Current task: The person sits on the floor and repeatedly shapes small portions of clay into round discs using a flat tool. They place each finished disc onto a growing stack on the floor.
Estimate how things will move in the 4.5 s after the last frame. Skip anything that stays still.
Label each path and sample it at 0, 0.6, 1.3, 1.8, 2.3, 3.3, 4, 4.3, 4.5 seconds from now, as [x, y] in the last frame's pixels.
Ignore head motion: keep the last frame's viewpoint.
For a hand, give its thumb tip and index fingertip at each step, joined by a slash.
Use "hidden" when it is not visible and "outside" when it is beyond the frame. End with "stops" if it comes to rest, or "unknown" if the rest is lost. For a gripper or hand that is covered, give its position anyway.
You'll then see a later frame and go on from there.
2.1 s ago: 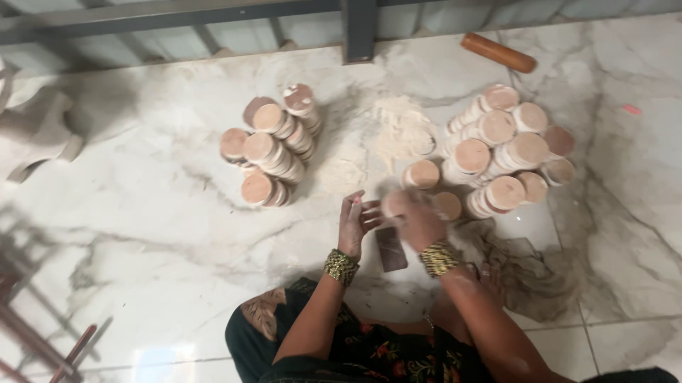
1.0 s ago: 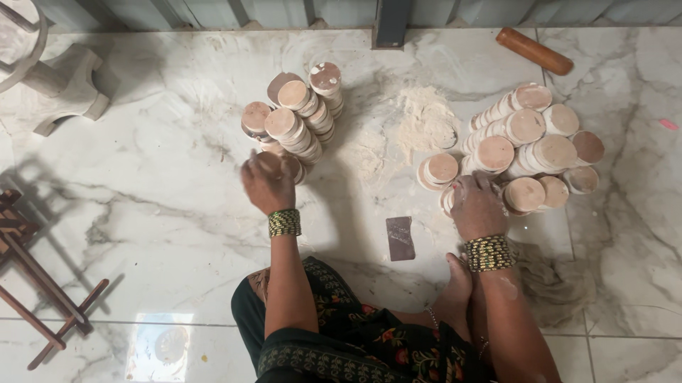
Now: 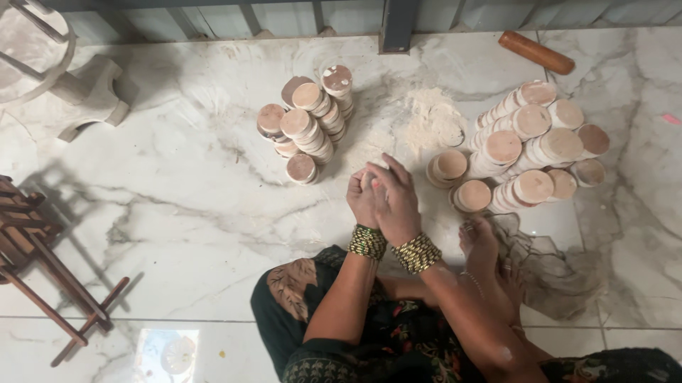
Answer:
round tan disc: [374, 173] hidden hidden hidden hidden [432, 162] [448, 159] stops
small gray sandpaper piece: hidden hidden hidden hidden hidden [452, 109] [474, 107] [495, 106] [495, 108]
left hand: [375, 173]/[374, 170] [374, 164]/[383, 166] [343, 167]/[347, 167] [349, 154]/[356, 158] [362, 171]/[367, 175] [410, 163]/[409, 143] [285, 159]/[252, 147] [284, 156]/[265, 154] [282, 159]/[257, 151]
right hand: [376, 184]/[371, 166] [366, 171]/[363, 158] [345, 168]/[345, 156] [367, 178]/[366, 149] [379, 182]/[376, 165] [465, 89]/[445, 81] [490, 90]/[474, 79] [513, 90]/[496, 78] [515, 92]/[497, 80]

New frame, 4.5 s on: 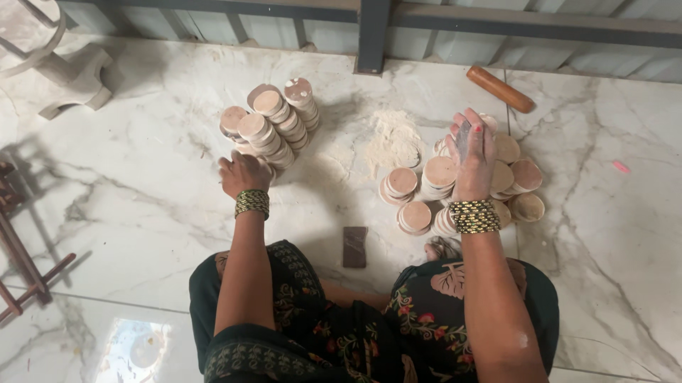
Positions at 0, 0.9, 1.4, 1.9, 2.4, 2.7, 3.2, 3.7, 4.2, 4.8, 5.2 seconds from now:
round brownish disc: [249, 163] hidden hidden [359, 194] [359, 195] [365, 191] [374, 186] [404, 187] stops
round tan disc: [252, 126] [252, 126] [252, 126] [252, 126] [252, 126] [252, 126] [252, 126] [252, 126] [244, 128] [243, 129] [371, 200]
small gray sandpaper piece: [464, 140] hidden hidden hidden hidden hidden hidden [442, 153] [444, 163] hidden hidden
left hand: [262, 165]/[239, 154] [344, 195]/[351, 198] [357, 205]/[363, 210] [363, 204]/[358, 195] [365, 201]/[366, 207] [343, 197]/[347, 202] [365, 193]/[363, 181] [397, 184]/[389, 170] [257, 138]/[222, 124] [270, 144]/[236, 132] [383, 225]/[379, 200]
right hand: [481, 127]/[468, 114] [350, 199]/[354, 185] [359, 198]/[358, 190] [361, 188]/[357, 183] [366, 186]/[360, 183] [352, 204]/[349, 195] [432, 146]/[420, 133] [456, 140]/[445, 128] [452, 150]/[442, 141] [451, 151]/[441, 143] [380, 191]/[377, 175]

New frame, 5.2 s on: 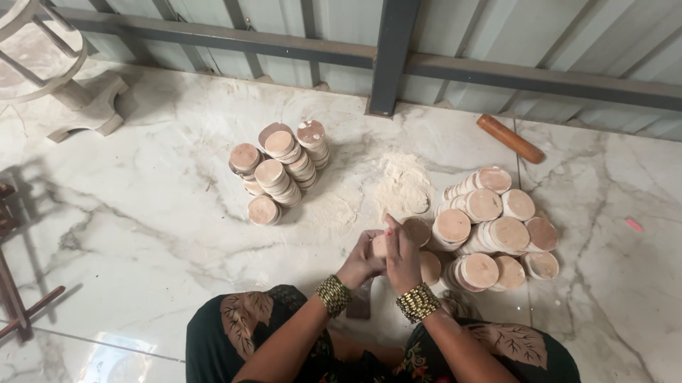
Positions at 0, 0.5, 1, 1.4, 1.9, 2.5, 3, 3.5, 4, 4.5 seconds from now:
round tan disc: [383, 246] [371, 227] [375, 215] [378, 203] [374, 204] [385, 210] [394, 214] [417, 235] stops
small gray sandpaper piece: hidden hidden hidden hidden hidden hidden [419, 207] [481, 199] [457, 199] [446, 200]
left hand: [388, 262]/[384, 236] [379, 226]/[377, 223] [372, 221]/[374, 224] [386, 197]/[386, 198] [379, 197]/[380, 201] [370, 204]/[373, 206] [386, 205]/[385, 205] [408, 239]/[410, 221] [364, 193]/[361, 182] [287, 178]/[261, 157]
right hand: [388, 229]/[385, 212] [383, 213]/[373, 210] [380, 218]/[376, 210] [391, 187]/[384, 173] [392, 196]/[390, 175] [385, 209]/[384, 189] [440, 183]/[410, 178] [516, 186]/[486, 170] [487, 181]/[457, 171] [468, 183]/[444, 178]

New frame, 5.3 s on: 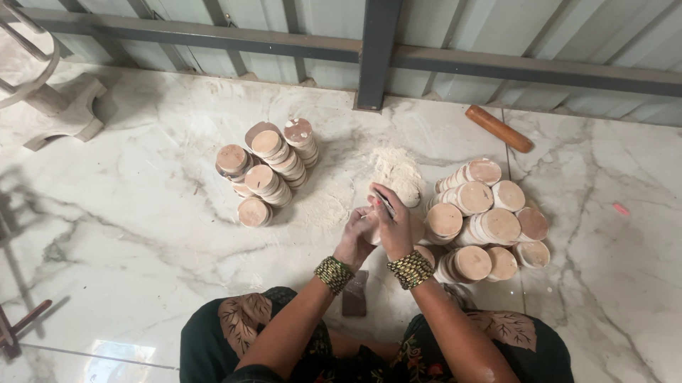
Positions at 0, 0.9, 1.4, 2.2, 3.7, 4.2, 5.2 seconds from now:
round tan disc: [372, 226] hidden hidden [368, 225] [405, 227] stops
round tan disc: [260, 179] [260, 179] [260, 179] [260, 179] [257, 174] [253, 179] [337, 215]
small gray sandpaper piece: [384, 201] hidden hidden hidden [402, 213] [374, 225] [378, 224]
left hand: [368, 222]/[371, 214] [345, 209]/[349, 212] [343, 206]/[346, 211] [369, 208]/[368, 212] [269, 178]/[250, 162] [272, 182]/[239, 172] [351, 208]/[346, 210]
right hand: [376, 200]/[373, 187] [356, 223]/[357, 208] [355, 227]/[356, 210] [369, 213]/[360, 201] [416, 193]/[392, 191] [379, 207]/[363, 209] [367, 221]/[374, 204]

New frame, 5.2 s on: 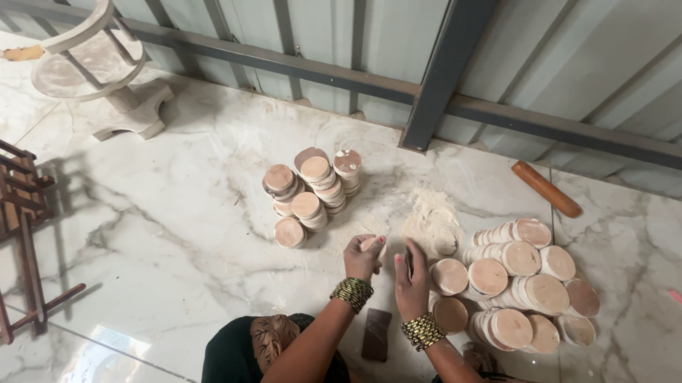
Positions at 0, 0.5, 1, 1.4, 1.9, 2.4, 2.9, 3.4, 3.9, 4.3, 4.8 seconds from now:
round tan disc: [371, 247] [374, 250] [378, 255] [385, 259] [394, 262] [410, 280] [450, 305] [457, 309] stops
small gray sandpaper piece: [409, 263] hidden hidden hidden hidden [454, 243] [493, 241] [466, 241] [398, 261] [381, 271] hidden
left hand: [382, 241]/[376, 242] [376, 241]/[380, 241] [377, 244]/[381, 246] [384, 245]/[386, 245] [383, 241]/[375, 234] [388, 258]/[397, 258] [429, 289]/[417, 270] [420, 280]/[413, 273] [312, 200]/[290, 182] [311, 204]/[282, 186] [310, 206]/[291, 188]
right hand: [399, 258]/[407, 241] [384, 262]/[390, 239] [380, 258]/[388, 240] [395, 250]/[393, 236] [400, 242]/[390, 231] [468, 235]/[447, 219] [524, 232]/[496, 212] [491, 229]/[467, 213] [408, 242]/[390, 235] [384, 256]/[369, 251] [385, 251]/[372, 248]

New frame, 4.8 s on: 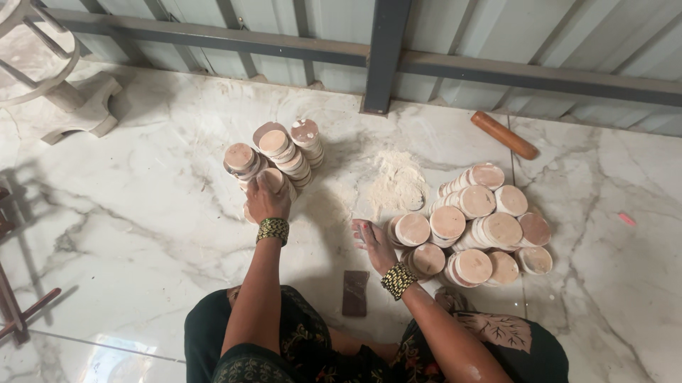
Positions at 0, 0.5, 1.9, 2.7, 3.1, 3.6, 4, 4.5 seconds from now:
round tan disc: [271, 180] [361, 228] [343, 229] hidden hidden hidden hidden [360, 236]
left hand: [284, 184]/[261, 169] [372, 237]/[353, 218] [345, 215]/[345, 223] [343, 215]/[347, 221] [355, 222]/[356, 228] [358, 221]/[359, 228] [360, 226]/[361, 235] [353, 217]/[355, 221]
right hand: [362, 218]/[350, 217] [376, 207]/[359, 206] [351, 229]/[351, 210] [352, 228]/[355, 211] [361, 219]/[359, 210] [363, 217]/[357, 206] [364, 217]/[357, 208] [375, 219]/[369, 212]

